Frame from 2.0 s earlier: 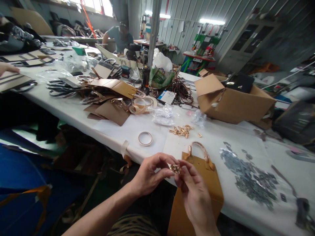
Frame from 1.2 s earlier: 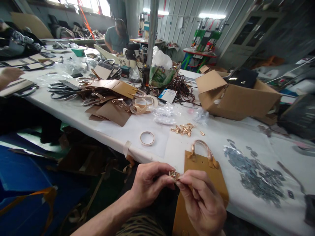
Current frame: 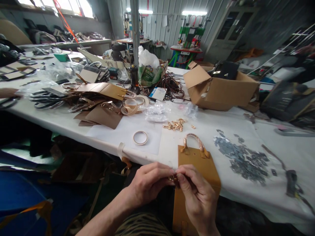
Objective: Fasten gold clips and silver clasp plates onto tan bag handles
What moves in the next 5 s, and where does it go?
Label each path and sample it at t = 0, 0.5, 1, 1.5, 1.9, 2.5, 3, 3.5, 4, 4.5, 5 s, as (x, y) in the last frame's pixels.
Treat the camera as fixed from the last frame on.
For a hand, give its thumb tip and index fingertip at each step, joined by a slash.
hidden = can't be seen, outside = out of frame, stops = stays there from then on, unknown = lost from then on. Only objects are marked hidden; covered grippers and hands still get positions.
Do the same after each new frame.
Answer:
tan bag panel with handles: (197, 187) (197, 187) (197, 187) (197, 187) (195, 186) (194, 185) (196, 187) (197, 186) (195, 185) (196, 181) (193, 176)
gold clip: (173, 178) (180, 179) (189, 190) (202, 192) (208, 154) (200, 152) (199, 152) (197, 152) (196, 152) (195, 152) (197, 145)
left hand: (172, 185)/(176, 175) (173, 182)/(177, 186) (186, 199)/(193, 203) (201, 198)/(206, 202) (187, 155)/(181, 143) (184, 153)/(182, 145) (191, 152)/(186, 147) (192, 152)/(186, 146) (192, 150)/(186, 146) (192, 154)/(185, 151) (180, 147)/(178, 143)
right hand: (181, 177)/(178, 176) (185, 180)/(183, 181) (193, 192)/(189, 192) (209, 200)/(194, 193) (208, 157)/(207, 156) (201, 152)/(199, 152) (202, 153)/(199, 153) (199, 152)/(197, 152) (198, 153)/(195, 153) (198, 153)/(195, 151) (201, 144)/(197, 143)

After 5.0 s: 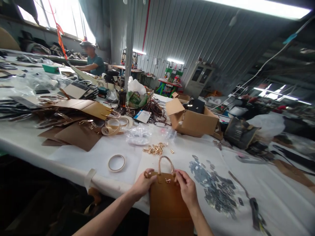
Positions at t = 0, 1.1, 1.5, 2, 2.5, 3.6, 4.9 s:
tan bag panel with handles: (170, 213) (165, 216) (166, 220) (165, 221) (166, 222) (164, 223) (162, 202)
gold clip: (174, 174) (166, 174) (159, 171) (157, 172) (156, 172) (155, 174) hidden
left hand: (158, 176)/(156, 171) (155, 166)/(155, 170) (154, 167)/(155, 170) (154, 169)/(155, 171) (154, 170)/(155, 172) (154, 172)/(156, 173) (150, 174)/(151, 177)
right hand: (177, 173)/(174, 171) (168, 171)/(168, 169) (160, 175)/(160, 171) (158, 177)/(158, 173) (157, 178)/(156, 173) (155, 177)/(155, 178) (158, 152)/(160, 155)

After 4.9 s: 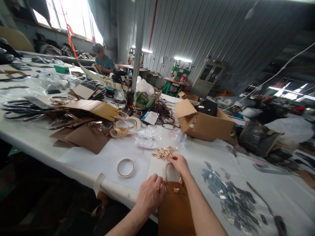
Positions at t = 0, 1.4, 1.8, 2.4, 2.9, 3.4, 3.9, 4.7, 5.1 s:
tan bag panel with handles: (176, 216) outside outside outside outside outside outside outside outside
gold clip: (169, 158) (192, 193) (191, 192) (190, 190) (188, 189) (191, 190) (197, 198) hidden hidden
left hand: (162, 183)/(162, 187) (190, 187)/(190, 186) (205, 189)/(200, 186) (186, 204)/(179, 180) (185, 203)/(178, 183) (189, 204)/(180, 184) (190, 203)/(189, 190) outside/(212, 226) (175, 199)/(173, 197)
right hand: (168, 158)/(171, 161) (194, 197)/(194, 194) (194, 197)/(192, 194) (191, 192)/(189, 190) (189, 191)/(187, 191) (192, 193)/(204, 181) (198, 202)/(201, 195) unknown

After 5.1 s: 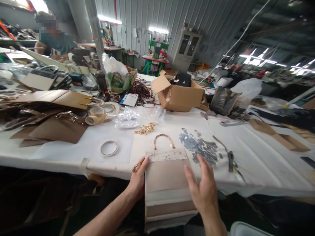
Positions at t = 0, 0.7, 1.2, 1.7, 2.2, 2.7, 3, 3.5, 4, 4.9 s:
tan bag panel with handles: (167, 190) (161, 185) (161, 180) stops
silver clasp plate: hidden hidden hidden hidden hidden hidden hidden (218, 161) (213, 163) (157, 152)
left hand: (149, 157)/(151, 158) (143, 155)/(145, 148) (159, 159)/(158, 148) (159, 157)/(158, 147) (160, 159)/(158, 148) (161, 159)/(157, 148) (160, 157)/(158, 147) (160, 156)/(157, 147) (161, 159)/(158, 147) (161, 161)/(156, 150)
right hand: (187, 170)/(193, 157) (171, 182)/(175, 182) (173, 182)/(176, 179) (193, 149)/(191, 148) (187, 146)/(187, 148) (187, 147)/(186, 146) (195, 143)/(193, 142) (219, 161)/(218, 161) (213, 165)/(216, 166) (158, 151)/(160, 154)

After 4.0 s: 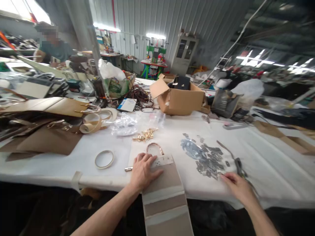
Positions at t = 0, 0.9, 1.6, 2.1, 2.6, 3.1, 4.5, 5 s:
tan bag panel with handles: (164, 195) (161, 195) (160, 198) (160, 200) (159, 200) (159, 201) (164, 198) (164, 204)
silver clasp plate: (220, 174) (157, 163) (155, 165) (154, 164) (155, 166) (154, 165) (160, 166) hidden
left hand: (161, 171)/(157, 158) (162, 174)/(155, 161) (162, 172)/(156, 160) (161, 173)/(156, 162) (160, 174)/(156, 162) (156, 169)/(157, 160) (156, 167)/(159, 159) (161, 173)/(168, 164)
right hand: (220, 176)/(223, 177) (157, 162)/(159, 165) (158, 162)/(159, 164) (157, 163)/(154, 166) (158, 164)/(155, 168) (158, 165)/(155, 168) (190, 156)/(190, 157) (191, 159)/(191, 158)

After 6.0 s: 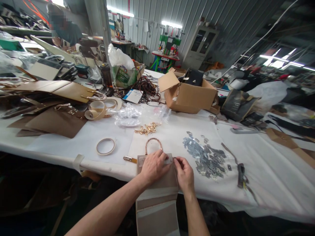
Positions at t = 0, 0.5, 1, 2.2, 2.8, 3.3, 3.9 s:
tan bag panel with handles: (157, 195) (156, 194) (156, 195) (156, 197) (158, 186) (158, 187) (156, 194)
silver clasp plate: (173, 160) (171, 160) (171, 160) (167, 158) stops
silver clasp plate: hidden hidden hidden hidden hidden (189, 149) (171, 157)
right hand: (175, 159)/(175, 160) (174, 160)/(173, 160) (173, 160)/(173, 160) (166, 158)/(168, 155) (206, 155)/(202, 154) (189, 149)/(190, 151) (172, 158)/(173, 158)

